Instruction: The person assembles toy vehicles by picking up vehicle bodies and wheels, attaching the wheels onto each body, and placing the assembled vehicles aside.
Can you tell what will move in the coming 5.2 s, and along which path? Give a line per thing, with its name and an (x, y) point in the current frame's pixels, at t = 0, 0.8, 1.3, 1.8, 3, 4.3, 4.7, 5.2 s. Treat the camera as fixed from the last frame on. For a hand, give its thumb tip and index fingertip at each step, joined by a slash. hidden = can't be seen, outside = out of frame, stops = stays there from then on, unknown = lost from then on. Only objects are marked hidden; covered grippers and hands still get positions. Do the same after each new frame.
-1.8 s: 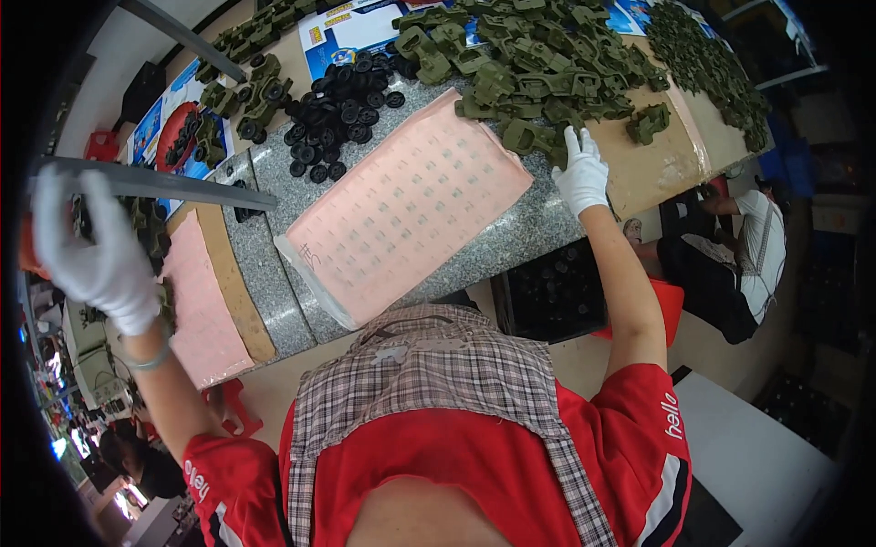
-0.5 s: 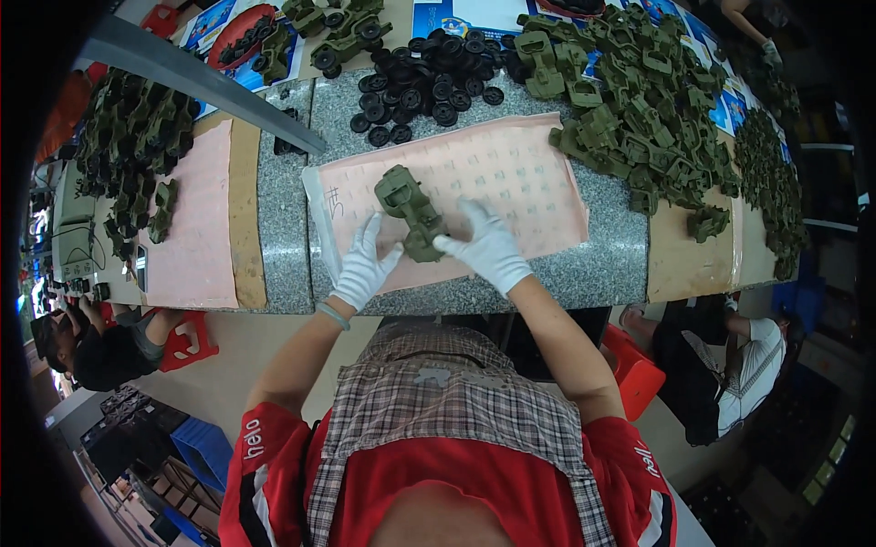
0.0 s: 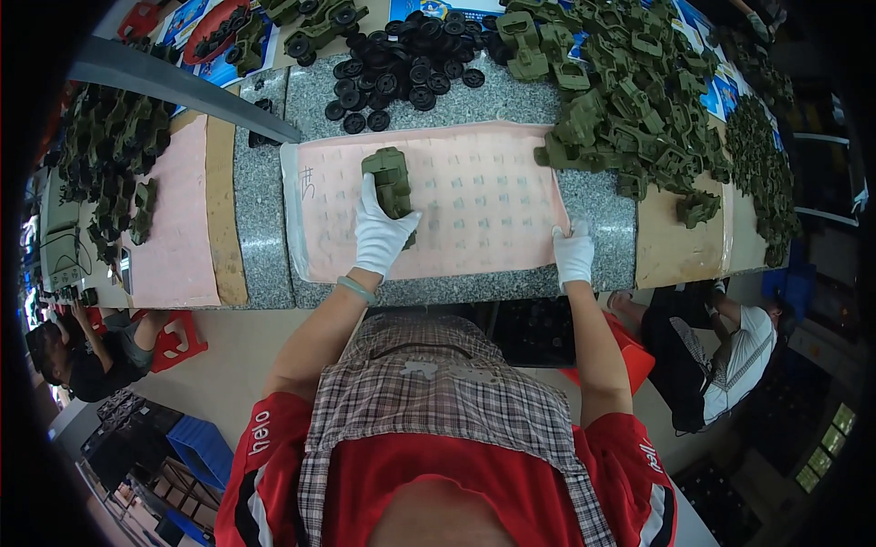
green toy vehicle body: (390, 194) (398, 219) (412, 227) (403, 204) (408, 202) (410, 216) (406, 225) (421, 214)
black toy wheel: hidden (493, 53) (470, 175) (432, 204) (436, 199) hidden hidden (444, 227)
left hand: (415, 211)/(362, 175) (402, 239)/(382, 194) (405, 229)/(408, 213) (387, 209)/(377, 186) (393, 216)/(394, 193) (397, 235)/(386, 211) (407, 231)/(394, 209) (405, 232)/(414, 191)
right hand: (556, 226)/(572, 219) (504, 58)/(504, 48) (459, 177)/(460, 161) (423, 215)/(428, 186) (422, 217)/(435, 185) (389, 200)/(386, 195) (401, 191)/(400, 186) (471, 88)/(477, 69)

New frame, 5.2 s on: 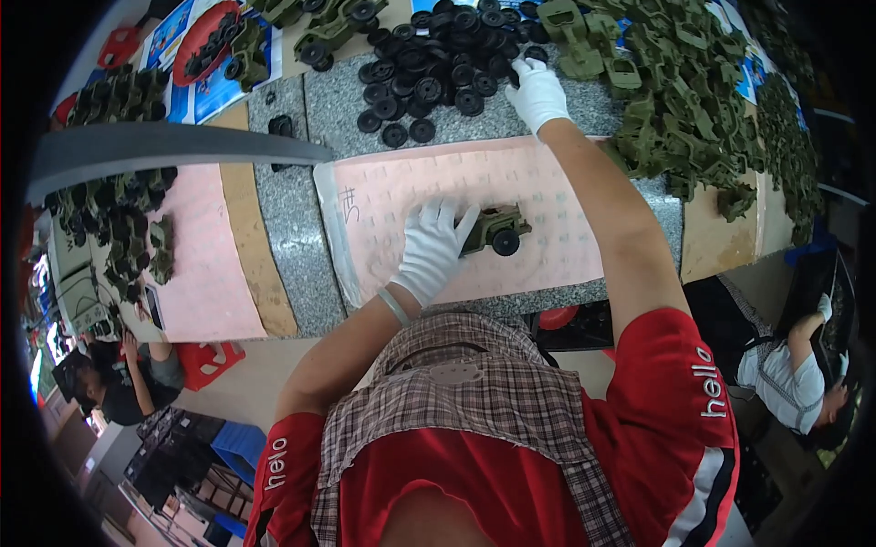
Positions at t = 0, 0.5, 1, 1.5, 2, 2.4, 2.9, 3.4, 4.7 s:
green toy vehicle body: (479, 230) (469, 230) (461, 234) (467, 237) (467, 240) (470, 239) (469, 242) (473, 245) (470, 238)
black toy wheel: (505, 242) (503, 232) (453, 200) hidden hidden hidden hidden hidden hidden
black toy wheel: (515, 75) (536, 164) (541, 209) (516, 231) (502, 232) (504, 229) hidden hidden (497, 222)
left hand: (463, 249)/(470, 207) (448, 273)/(432, 223) (437, 223)/(467, 199) (450, 243)/(446, 220) (452, 236)/(451, 225) (451, 230)/(452, 224) (458, 234)/(457, 231) (462, 238)/(461, 235) (459, 232)/(457, 224)
right hand: (512, 82)/(517, 61) (540, 145)/(539, 142) (551, 218)/(537, 196) (525, 237)/(512, 208) (505, 246)/(499, 215) (488, 193)/(484, 180) (498, 203)/(495, 203) (488, 213)/(488, 215) (459, 156)/(453, 133)

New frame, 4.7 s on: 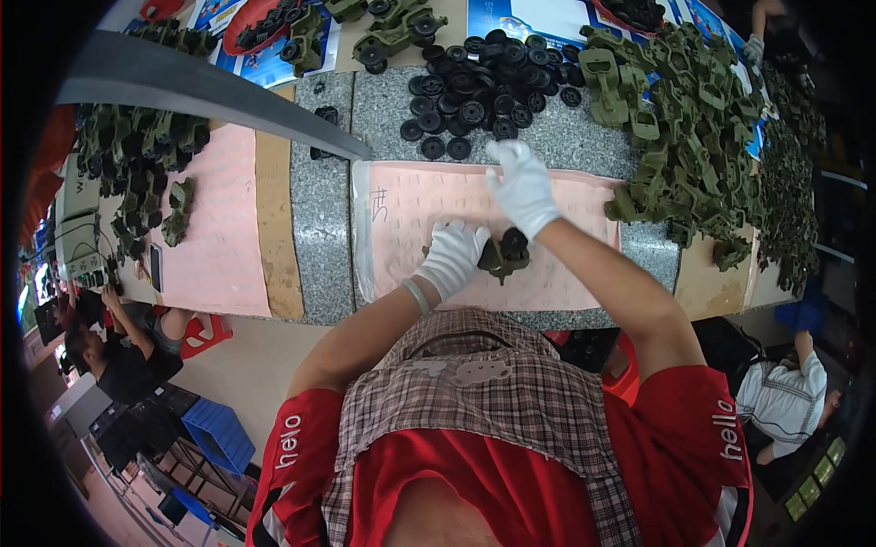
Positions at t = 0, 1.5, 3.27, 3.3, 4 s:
green toy vehicle body: (486, 253) (458, 222) (445, 250) (445, 251) (455, 225)
left hand: (477, 246)/(476, 239) (442, 243)/(432, 224) (445, 252)/(434, 234) (446, 251)/(435, 233) (453, 245)/(439, 222)
right hand: (490, 177)/(489, 155) (491, 241)/(486, 209) (447, 235)/(433, 215) (448, 234)/(434, 213) (451, 152)/(465, 143)

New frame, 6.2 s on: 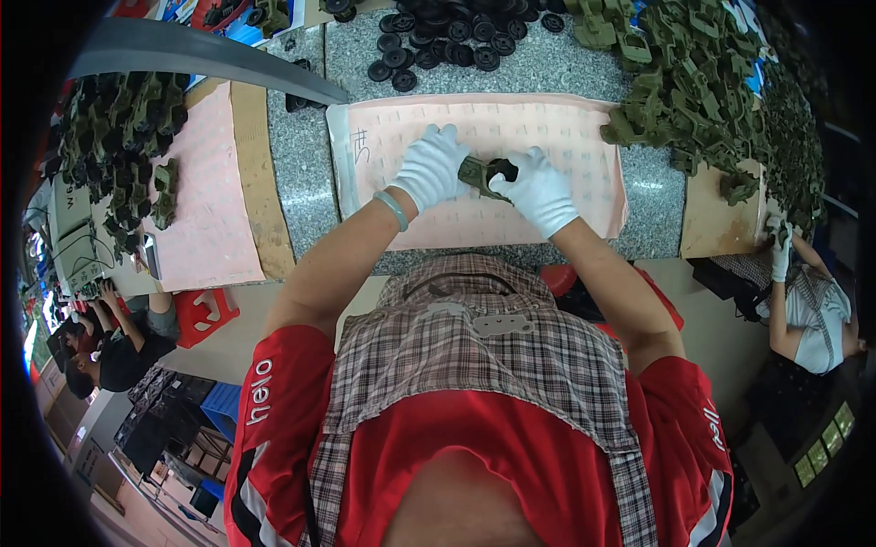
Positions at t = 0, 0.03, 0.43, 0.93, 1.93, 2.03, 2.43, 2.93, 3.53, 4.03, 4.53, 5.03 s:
green toy vehicle body: (472, 172) (471, 172) (477, 177) (478, 175) outside outside outside outside outside hidden hidden hidden
green toy vehicle body: (632, 126) (632, 126) (632, 126) (632, 126) (632, 126) (632, 126) (643, 106) (644, 108) (461, 158) (455, 161) (446, 157) (447, 139)
black toy wheel: hidden hidden hidden hidden hidden hidden hidden hidden hidden (504, 48) (536, 143) (535, 131)
left hand: (467, 188)/(456, 154) (466, 186)/(455, 154) (477, 192)/(466, 161) (474, 192)/(466, 162) (391, 3)/(388, 15) outside outside (525, 107)/(522, 101) (457, 164)/(456, 130) (447, 154)/(443, 149) (449, 169)/(443, 148) (435, 150)/(434, 107)
right hand: (495, 182)/(508, 159) (495, 180)/(509, 158) (489, 148)/(480, 139) (489, 150)/(486, 145) (568, 125)/(563, 109) (577, 145)/(574, 129) (628, 118)/(668, 107) (614, 116)/(651, 101) (534, 93)/(527, 67) (512, 54)/(507, 33) (544, 139)/(542, 124) (524, 143)/(527, 115)

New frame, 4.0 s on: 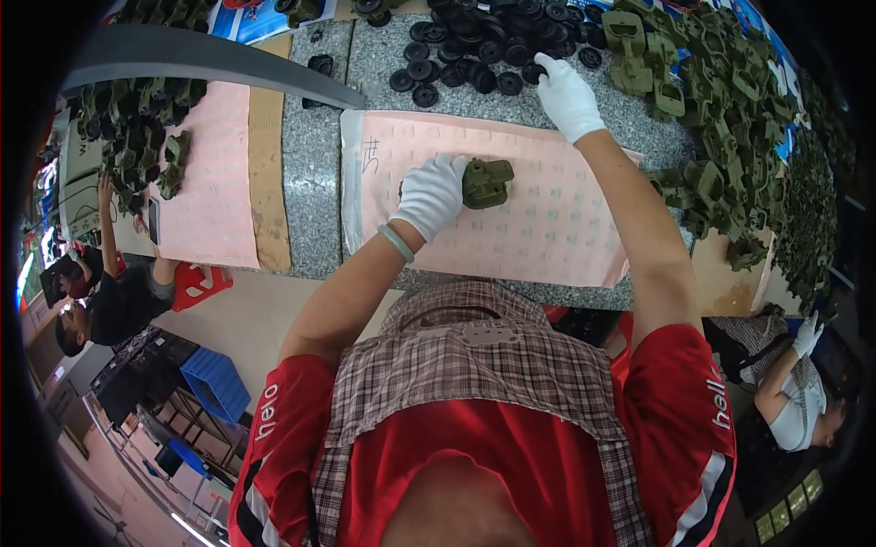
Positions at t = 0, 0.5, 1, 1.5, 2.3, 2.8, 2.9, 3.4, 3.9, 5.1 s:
green toy vehicle body: (463, 183) (455, 179) (458, 161) (469, 181) (472, 181) (474, 183) (472, 183) (472, 187) (471, 188) (492, 189)
black toy wheel: (534, 72) (549, 177) (549, 167) (501, 181) (497, 168) hidden hidden hidden hidden (472, 164)
left hand: (456, 175)/(453, 169) (456, 191)/(453, 167) (445, 169)/(450, 125) (457, 196)/(452, 165) (454, 190)/(452, 168) (456, 189)/(457, 168) (458, 189)/(458, 169) (466, 201)/(457, 174) (464, 202)/(457, 174) (470, 250)/(467, 211)
right hand: (541, 81)/(540, 57) (558, 174)/(559, 157) (537, 176)/(545, 147) (515, 192)/(490, 164) (494, 183)/(502, 159) (478, 144)/(467, 139) (477, 152)/(467, 148) (477, 157)/(477, 155) (481, 150)/(479, 150) (569, 170)/(571, 164)

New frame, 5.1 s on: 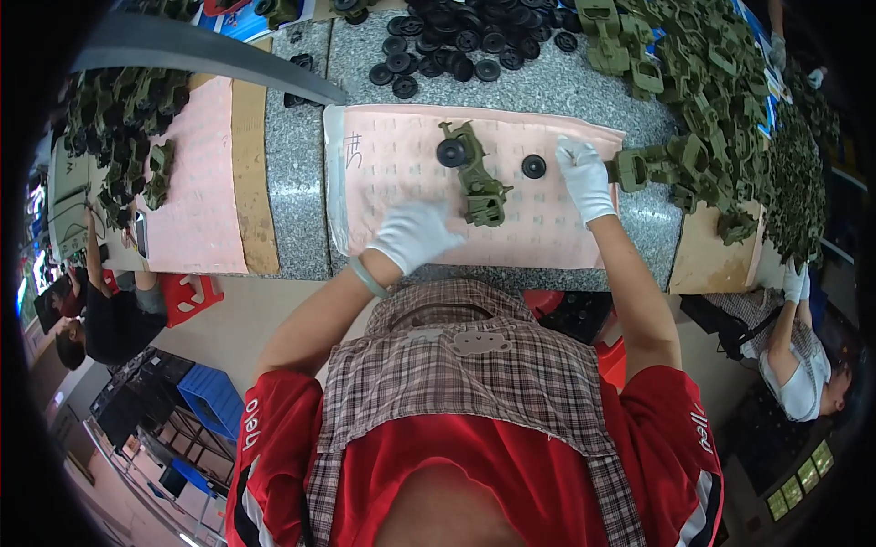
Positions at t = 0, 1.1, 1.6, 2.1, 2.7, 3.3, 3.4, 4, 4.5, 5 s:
green toy vehicle body: (474, 175) (495, 176) (498, 174) (497, 175) (493, 174) (489, 190) (491, 190) (488, 178) (454, 187) (465, 141)
black toy wheel: (534, 167) (537, 199) (531, 188) hidden hidden hidden hidden (515, 181) (477, 157) hidden
black toy wheel: hidden hidden hidden hidden hidden hidden hidden hidden (534, 51) (550, 148)
left hand: (456, 237)/(449, 199) (474, 187)/(468, 175) (477, 189)/(469, 177) (476, 188)/(477, 170) (483, 196)/(473, 180) (486, 191)/(482, 175) (487, 190)/(481, 173) (483, 200)/(469, 178) (446, 205)/(445, 192) (449, 192)/(452, 130)
right hand: (549, 152)/(550, 146) (535, 211)/(538, 179) (520, 198)/(534, 170) (522, 154)/(522, 135) (527, 149)/(537, 140) (494, 174)/(491, 153) (495, 170)/(493, 152) (541, 74)/(537, 53) (534, 58)/(535, 47) (563, 135)/(564, 126)

